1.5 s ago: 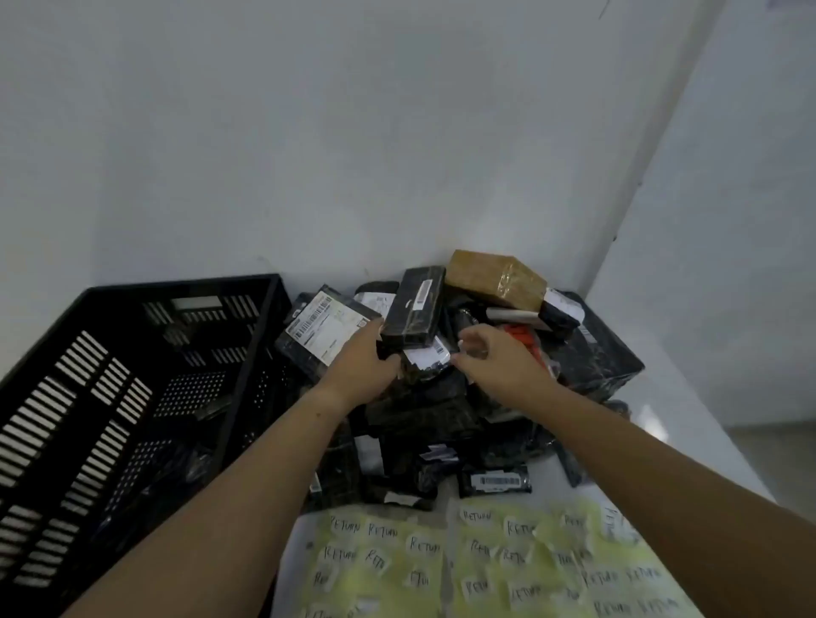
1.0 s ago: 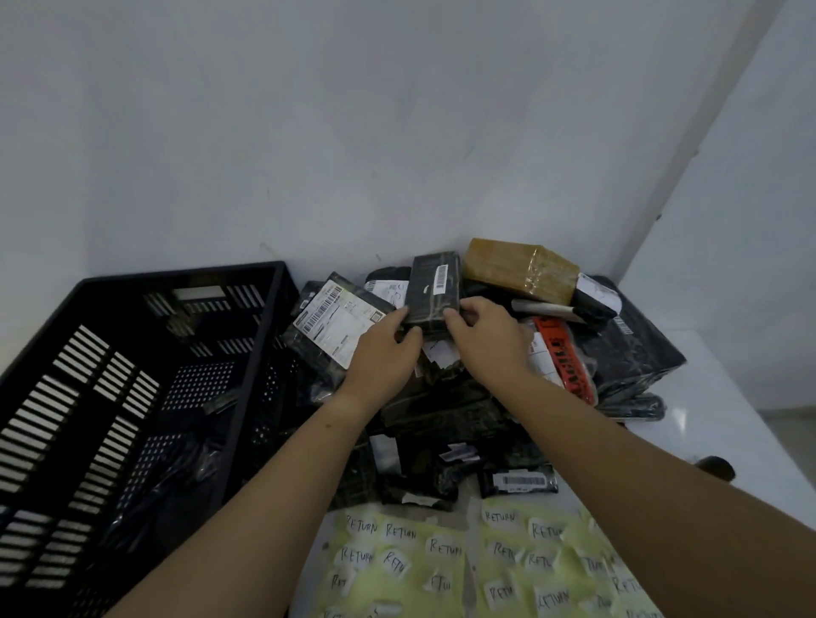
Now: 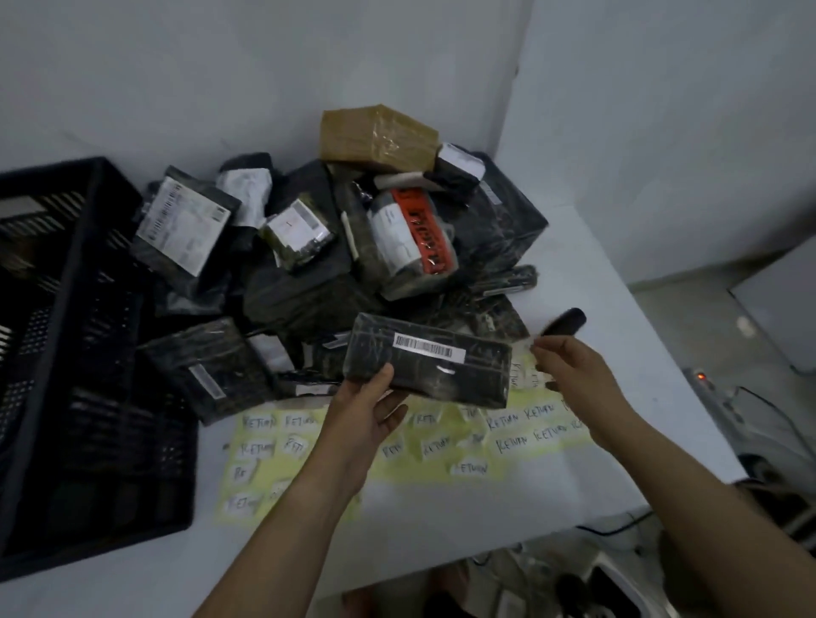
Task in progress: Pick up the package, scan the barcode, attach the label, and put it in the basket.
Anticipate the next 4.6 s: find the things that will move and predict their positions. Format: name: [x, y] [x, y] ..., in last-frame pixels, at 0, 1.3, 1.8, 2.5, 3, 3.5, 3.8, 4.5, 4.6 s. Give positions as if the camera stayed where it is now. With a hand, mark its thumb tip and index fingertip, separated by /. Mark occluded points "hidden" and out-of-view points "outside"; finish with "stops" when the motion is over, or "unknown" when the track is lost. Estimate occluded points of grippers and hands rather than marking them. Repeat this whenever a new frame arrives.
long black wrapped box with barcode: [428, 361] [297, 358] [237, 344] [255, 329] [304, 344] [388, 376] [396, 384] stops
black handheld barcode scanner: [561, 331] [497, 373] [261, 454] [269, 464] [490, 334] [562, 346] [561, 350] stops
left hand: [392, 369]/[394, 356] [249, 405]/[266, 384] [118, 383]/[188, 354] [146, 363]/[208, 343] [199, 368]/[252, 352] [305, 388]/[340, 383] [340, 395]/[358, 390] stops
right hand: [538, 351]/[534, 345] [479, 388]/[476, 407] [232, 505]/[258, 487] [235, 534]/[266, 493] [481, 379]/[486, 342] [557, 378]/[569, 361] [558, 383]/[580, 352] [544, 402]/[545, 386] [555, 389]/[550, 381]

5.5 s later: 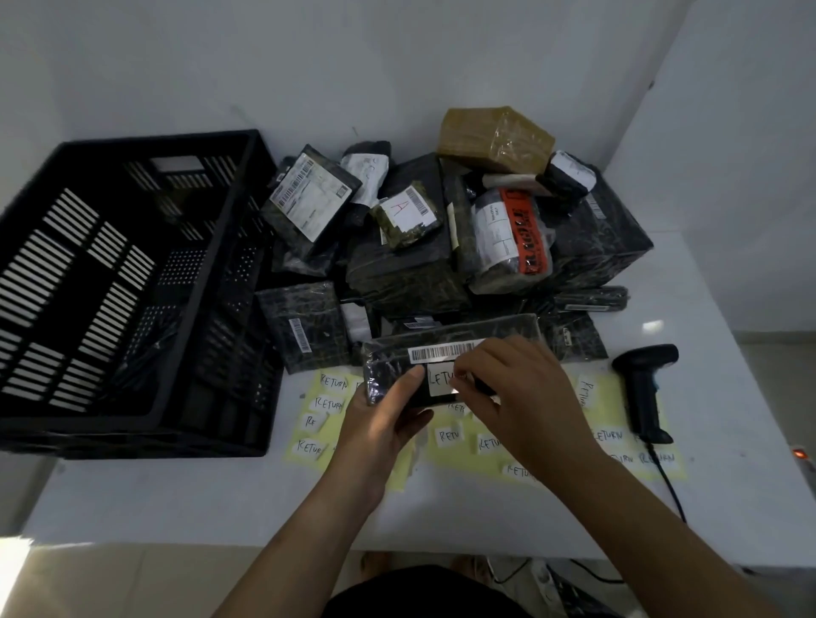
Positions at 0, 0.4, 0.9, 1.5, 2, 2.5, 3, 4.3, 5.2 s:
long black wrapped box with barcode: [453, 361] [447, 358] [445, 358] [434, 357] [429, 349] [442, 341] [409, 311] [201, 253] [213, 260]
white RETURN sticker: [449, 378] [442, 383] [436, 386] [422, 384] [416, 374] [429, 365] [393, 333] [193, 263] [208, 265]
left hand: [424, 366]/[408, 371] [415, 373]/[402, 370] [417, 383]/[396, 370] [392, 380]/[381, 365] [391, 366]/[361, 340] [402, 358]/[371, 339] [318, 307]/[318, 297] [41, 206]/[48, 187] [38, 203]/[51, 185]
right hand: [461, 380]/[464, 377] [453, 384]/[456, 384] [443, 387]/[445, 384] [427, 376]/[511, 311] [415, 363]/[507, 299] [456, 349]/[513, 301] [437, 319]/[470, 279] [196, 239]/[213, 223] [201, 259]/[220, 251]

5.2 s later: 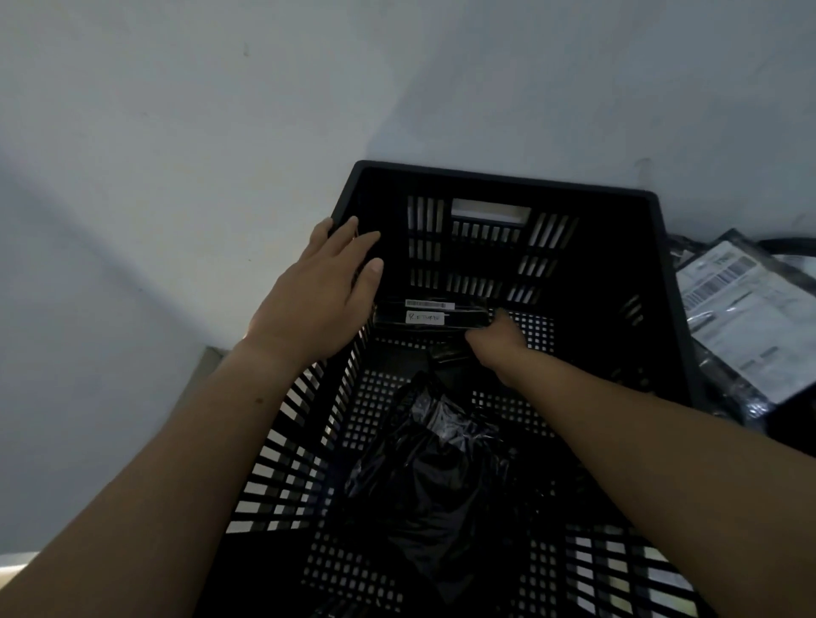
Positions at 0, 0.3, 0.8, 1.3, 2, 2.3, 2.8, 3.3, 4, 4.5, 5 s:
left hand: [374, 260]/[374, 228] [380, 260]/[373, 236] outside outside/[770, 398] outside outside outside outside outside outside outside
right hand: [466, 332]/[478, 319] [503, 317]/[532, 291] outside outside outside outside outside outside outside unknown

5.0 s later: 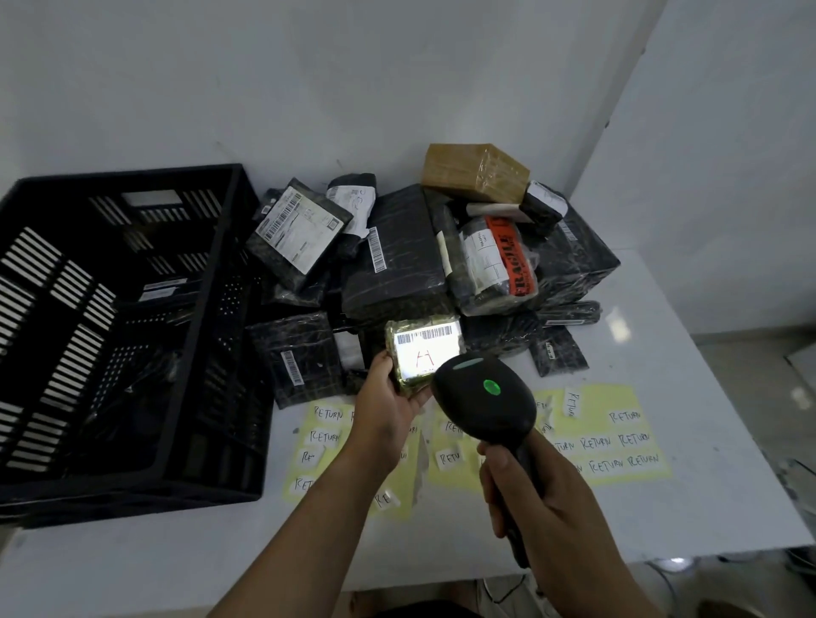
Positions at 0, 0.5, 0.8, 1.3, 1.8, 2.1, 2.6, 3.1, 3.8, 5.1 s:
black handheld barcode scanner: [495, 429] [511, 430] [576, 365] [599, 370] [607, 373] stops
small olive package marked A: [426, 352] [425, 348] [442, 363] [479, 393] [476, 390] [472, 389] [462, 384] [461, 384] [455, 380] [443, 394]
white RETURN sticker: [571, 403] [571, 403] [571, 403] [571, 403] [571, 403] [574, 403] [572, 398] [571, 401] [569, 395] [446, 402]
left hand: [392, 357]/[413, 343] [391, 354]/[411, 342] [405, 366]/[428, 356] [443, 390]/[460, 379] [444, 390]/[460, 380] [442, 390]/[457, 379] [429, 387]/[445, 374] [428, 386]/[444, 376] [422, 384]/[439, 374] [420, 396]/[436, 397]
right hand: [497, 457]/[482, 473] [517, 465]/[482, 454] [560, 395]/[564, 375] [601, 407]/[607, 373] [600, 410]/[619, 373] [579, 422]/[583, 411] [577, 423]/[574, 408] [574, 419]/[574, 441] [585, 414]/[580, 414] [466, 389]/[476, 400]

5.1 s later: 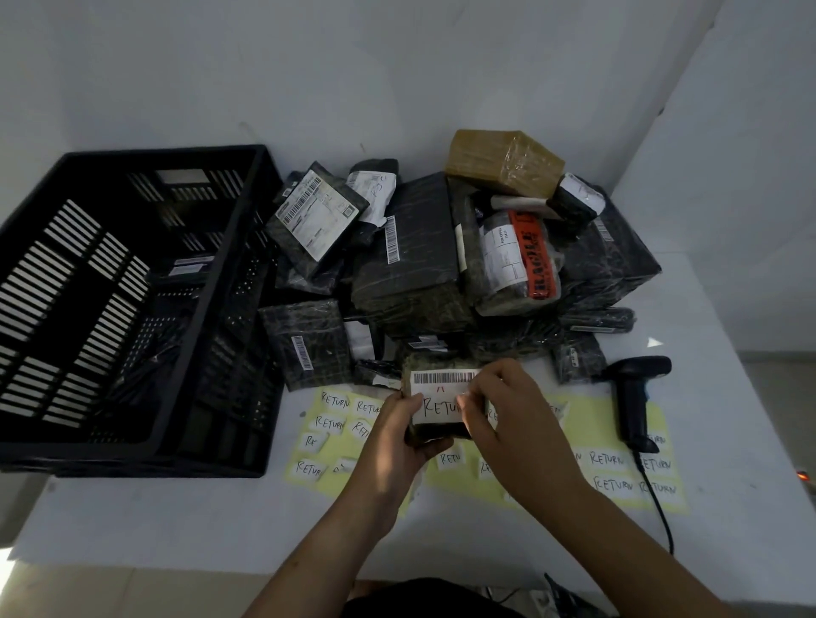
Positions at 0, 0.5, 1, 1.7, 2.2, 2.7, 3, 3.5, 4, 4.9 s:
small olive package marked A: [442, 398] [443, 391] [424, 365] [407, 355] [332, 308] [144, 236] [156, 284] [159, 305] stops
white RETURN sticker: [444, 406] [444, 402] [425, 378] [407, 366] [337, 313] [149, 239] [157, 287] [158, 308] stops
left hand: [418, 397]/[436, 399] [427, 394]/[438, 385] [406, 354]/[419, 355] [375, 340]/[400, 356] [200, 266]/[219, 247] [36, 240]/[37, 229] [25, 243]/[35, 222] [18, 239]/[39, 218] [19, 241]/[43, 222] [168, 222]/[182, 198]
right hand: [464, 396]/[474, 408] [465, 395]/[477, 405] [423, 369]/[452, 344] [424, 352]/[425, 348] [360, 310]/[365, 282] [166, 240]/[191, 212] [171, 282]/[188, 263] [174, 303]/[187, 285] [172, 324]/[179, 303] [181, 269]/[167, 216]

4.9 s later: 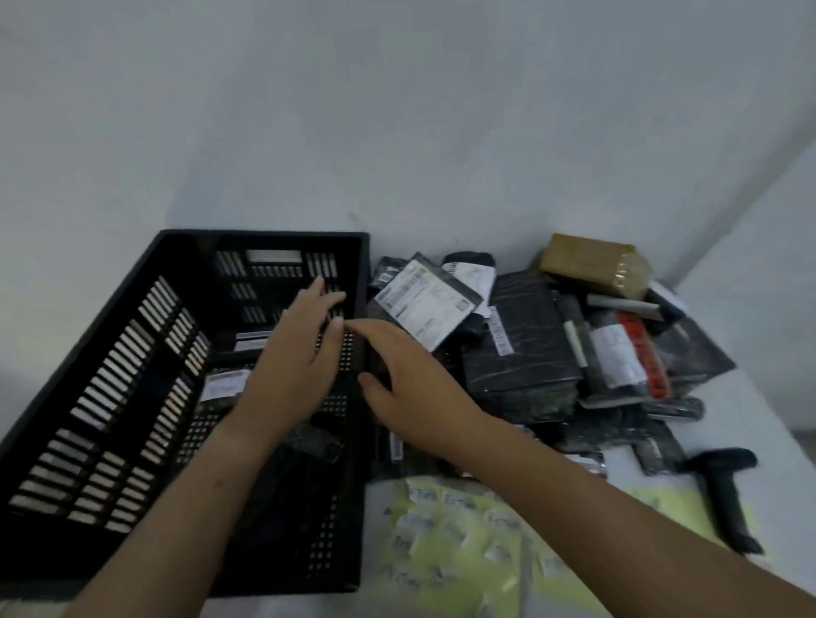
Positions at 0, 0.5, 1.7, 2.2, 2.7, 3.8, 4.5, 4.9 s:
black handheld barcode scanner: [723, 488] [723, 488] [723, 488] [723, 488] [730, 487] outside hidden hidden
brown taped cardboard box: [595, 265] [595, 265] [627, 297] [619, 429] [574, 446] [553, 447] hidden hidden
left hand: [338, 320]/[342, 294] [587, 417]/[583, 377] [580, 249]/[585, 283] [641, 442]/[621, 432] [612, 485]/[583, 464] [552, 441]/[569, 436] unknown
right hand: [360, 371]/[347, 316] [679, 427]/[678, 369] [715, 364]/[734, 295] [766, 492]/[811, 439] [714, 522]/[743, 501] outside/[801, 615] unknown

